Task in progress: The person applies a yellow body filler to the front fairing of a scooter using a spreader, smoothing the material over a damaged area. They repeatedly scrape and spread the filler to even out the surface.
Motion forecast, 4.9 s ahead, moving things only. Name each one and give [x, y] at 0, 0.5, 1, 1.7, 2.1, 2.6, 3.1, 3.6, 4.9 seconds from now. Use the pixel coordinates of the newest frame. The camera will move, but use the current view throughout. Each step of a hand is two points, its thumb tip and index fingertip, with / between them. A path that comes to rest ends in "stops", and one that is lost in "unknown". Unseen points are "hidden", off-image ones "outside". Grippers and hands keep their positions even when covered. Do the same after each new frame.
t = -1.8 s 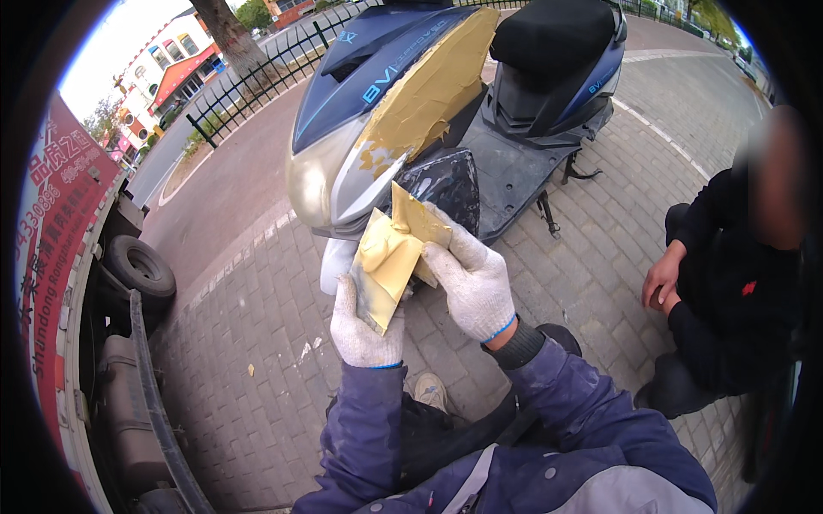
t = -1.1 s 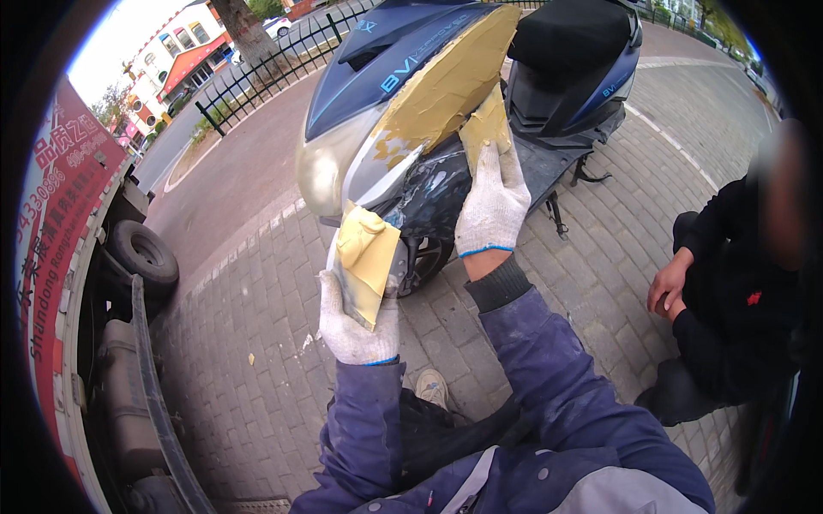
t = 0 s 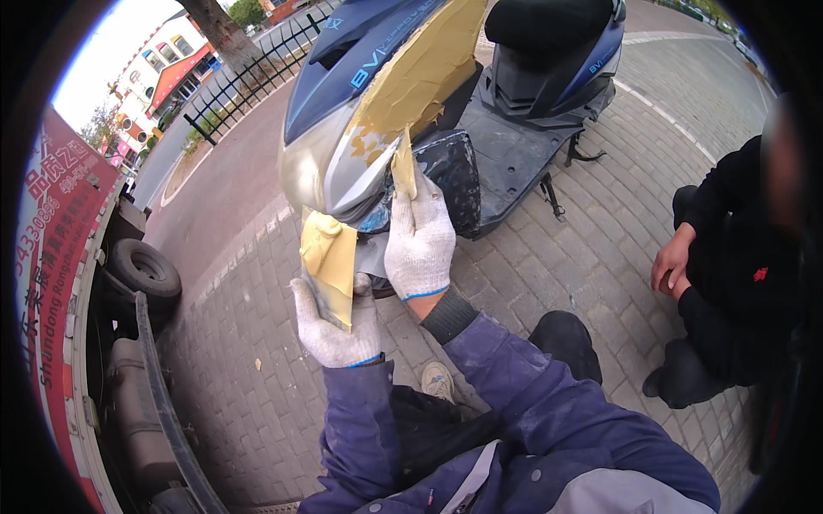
metal scraper plate with mound of yellow filler: [329, 267] [374, 264] [382, 260] [303, 270] [304, 270] [311, 265] [317, 263] [372, 261] [348, 266]
flat filler-smeared spreader: [404, 164] [452, 201] [462, 245] [419, 208] [401, 183] [395, 161] [446, 154] [405, 223] [472, 117]
left hand: [290, 282]/[312, 255] [320, 273]/[343, 246] [328, 274]/[351, 250] [272, 292]/[286, 267] [271, 293]/[285, 266] [277, 286]/[293, 259] [283, 282]/[301, 254] [320, 268]/[346, 243] [304, 277]/[327, 247]
right hand: [399, 193]/[409, 159] [465, 224]/[456, 201] [488, 264]/[466, 240] [441, 205]/[427, 187] [416, 170]/[402, 161] [403, 136]/[388, 142] [477, 135]/[456, 131] [421, 240]/[413, 212] [471, 133]/[468, 107]

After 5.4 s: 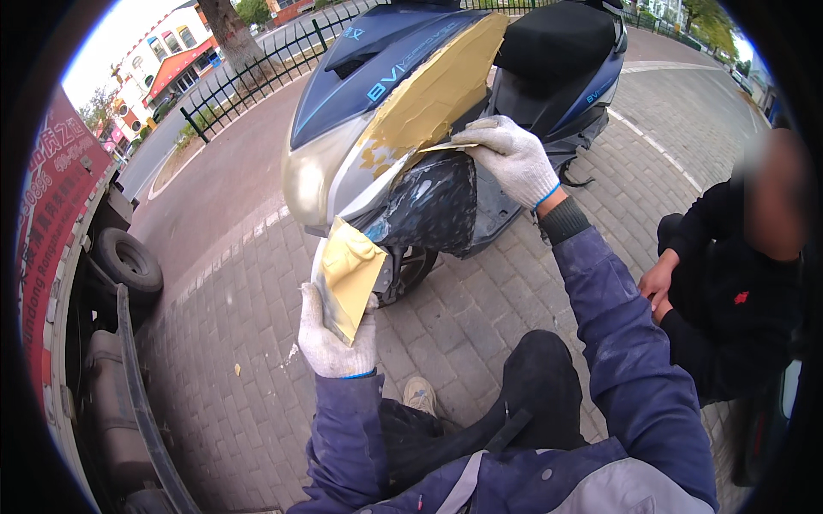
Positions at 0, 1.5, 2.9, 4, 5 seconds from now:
metal scraper plate with mound of yellow filler: [347, 278] [386, 276] [373, 282] [369, 287] [416, 289]
flat filler-smeared spreader: [449, 146] [466, 256] [443, 140] [486, 105] [484, 258]
left hand: [301, 284]/[326, 258] [328, 293]/[351, 262] [319, 305]/[342, 274] [317, 310]/[338, 277] [359, 283]/[390, 256]
right hand: [471, 151]/[461, 139] [493, 246]/[478, 237] [466, 137]/[460, 127] [498, 99]/[496, 92] [498, 231]/[474, 216]

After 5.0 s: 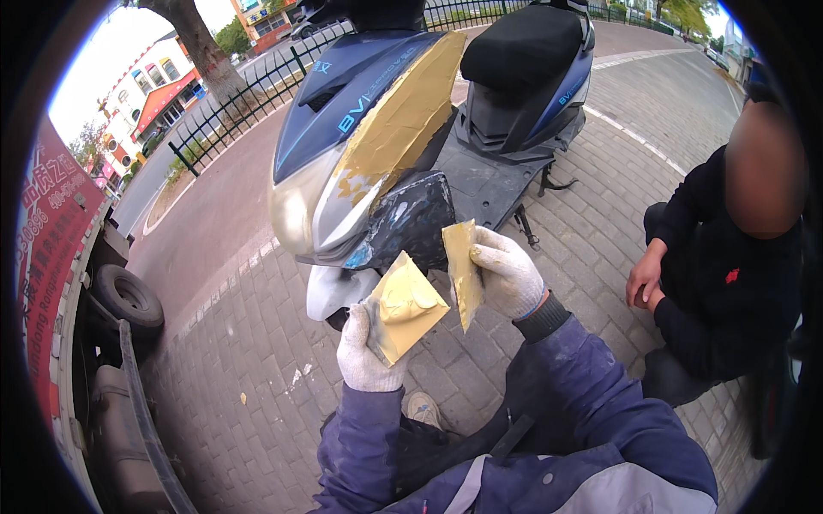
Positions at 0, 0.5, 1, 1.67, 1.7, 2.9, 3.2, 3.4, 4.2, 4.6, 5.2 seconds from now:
metal scraper plate with mound of yellow filler: [403, 307] [376, 306] [365, 299] [369, 297] [369, 296] [413, 294] [418, 292] [419, 297] [323, 305] [319, 306] [325, 300]
flat filler-smeared spreader: [463, 271] [465, 285] [475, 151] [442, 133] [440, 136] [463, 305] [520, 269] [461, 291] [447, 271] [408, 235] [398, 220]
left hand: [347, 305]/[375, 277] [335, 304]/[361, 278] [321, 307]/[345, 279] [319, 306]/[344, 277] [319, 305]/[344, 277] [361, 301]/[387, 276] [366, 299]/[387, 280] [375, 298]/[395, 282] [285, 326]/[300, 297] [281, 329]/[295, 298] [287, 320]/[301, 293]
right hand: [474, 244]/[451, 232] [476, 266]/[455, 264] [489, 155]/[480, 147] [437, 142]/[443, 130] [435, 146]/[439, 134] [485, 308]/[478, 288] [528, 283]/[523, 263] [482, 313]/[464, 298] [466, 266]/[452, 248] [435, 242]/[408, 236] [421, 233]/[404, 228]

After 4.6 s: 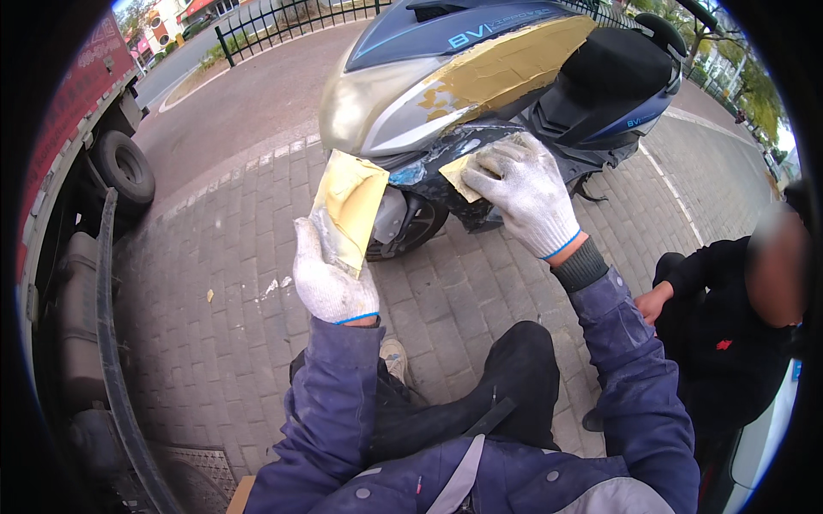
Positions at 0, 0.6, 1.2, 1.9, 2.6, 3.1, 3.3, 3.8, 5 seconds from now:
metal scraper plate with mound of yellow filler: [348, 211] [357, 206] [368, 206] [398, 212] [423, 207] [345, 201] [345, 201] [353, 200] [344, 200]
flat filler-smeared spreader: [473, 171] [464, 154] [493, 141] [483, 194] [450, 222] [448, 184] [439, 166] [447, 168] [457, 199]
left hand: [297, 221]/[323, 194] [307, 214]/[331, 191] [313, 209]/[339, 184] [347, 210]/[371, 190] [377, 211]/[400, 193] [294, 216]/[318, 192] stops
right hand: [496, 190]/[474, 172] [481, 176]/[466, 164] [511, 161]/[493, 145] [497, 230]/[486, 196] [471, 255]/[451, 228] [466, 212]/[444, 191] [453, 192]/[435, 172] [451, 198]/[436, 180] [459, 221]/[442, 203]

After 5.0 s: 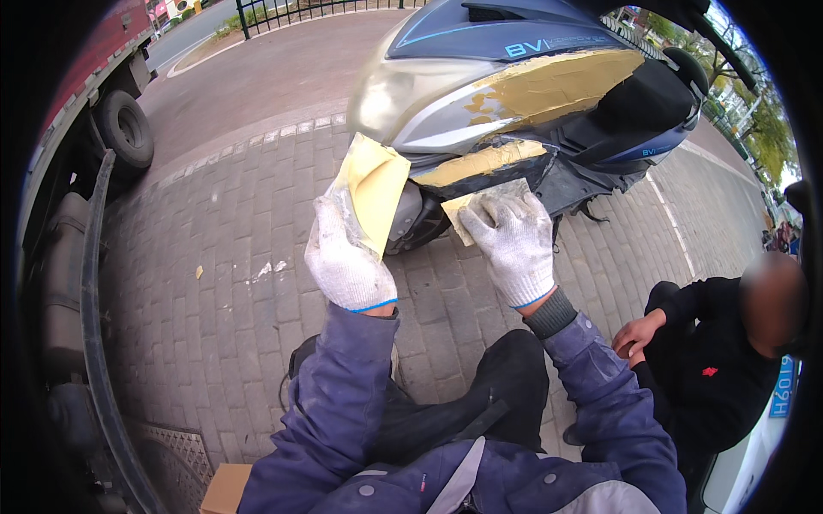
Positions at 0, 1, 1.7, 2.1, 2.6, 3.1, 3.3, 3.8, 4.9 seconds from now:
metal scraper plate with mound of yellow filler: [370, 194] [375, 196] [377, 196] [387, 201] [400, 197] [481, 242] [473, 241] [468, 236] [391, 202]
flat filler-smeared spreader: [484, 208] [527, 198] [543, 196] [509, 166] [510, 195] [554, 219] [534, 251] [509, 260] [519, 164]
left hand: [317, 200]/[343, 179] [323, 200]/[348, 179] [327, 200]/[353, 180] [333, 201]/[358, 181] [344, 197]/[369, 175] [429, 224]/[458, 214] [420, 223]/[448, 212] [417, 221]/[441, 210] [335, 202]/[361, 179]
right hand: [483, 231]/[469, 210] [536, 215]/[524, 194] [547, 211]/[537, 192] [515, 189]/[503, 171] [520, 212]/[509, 193] [551, 247]/[549, 219] [531, 269]/[531, 238] [516, 282]/[505, 258] [527, 189]/[516, 170]

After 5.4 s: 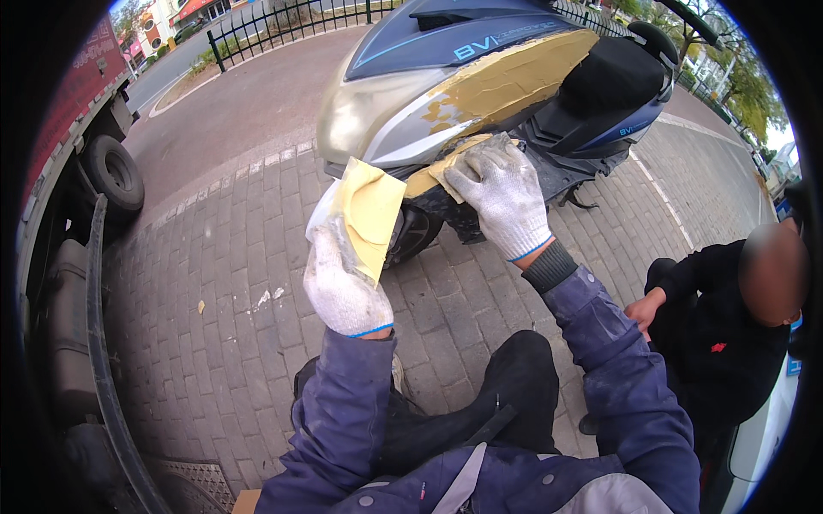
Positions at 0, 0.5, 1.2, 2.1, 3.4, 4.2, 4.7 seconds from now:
metal scraper plate with mound of yellow filler: [366, 220] [363, 218] [353, 220] [340, 222] [418, 294] [503, 281] [410, 117]
flat filler-smeared spreader: [463, 166] [484, 195] [521, 191] [498, 168] [493, 252] [547, 307] [515, 264]
left hand: [312, 225]/[337, 200] [312, 226]/[333, 202] [306, 230]/[331, 206] [295, 230]/[320, 206] [367, 283]/[398, 268] [469, 251]/[491, 255] [348, 107]/[389, 97]
right hand: [474, 191]/[458, 173] [493, 215]/[477, 196] [531, 211]/[527, 186] [481, 195]/[503, 162] [499, 274]/[492, 249] [541, 343]/[552, 307] [508, 284]/[519, 259]

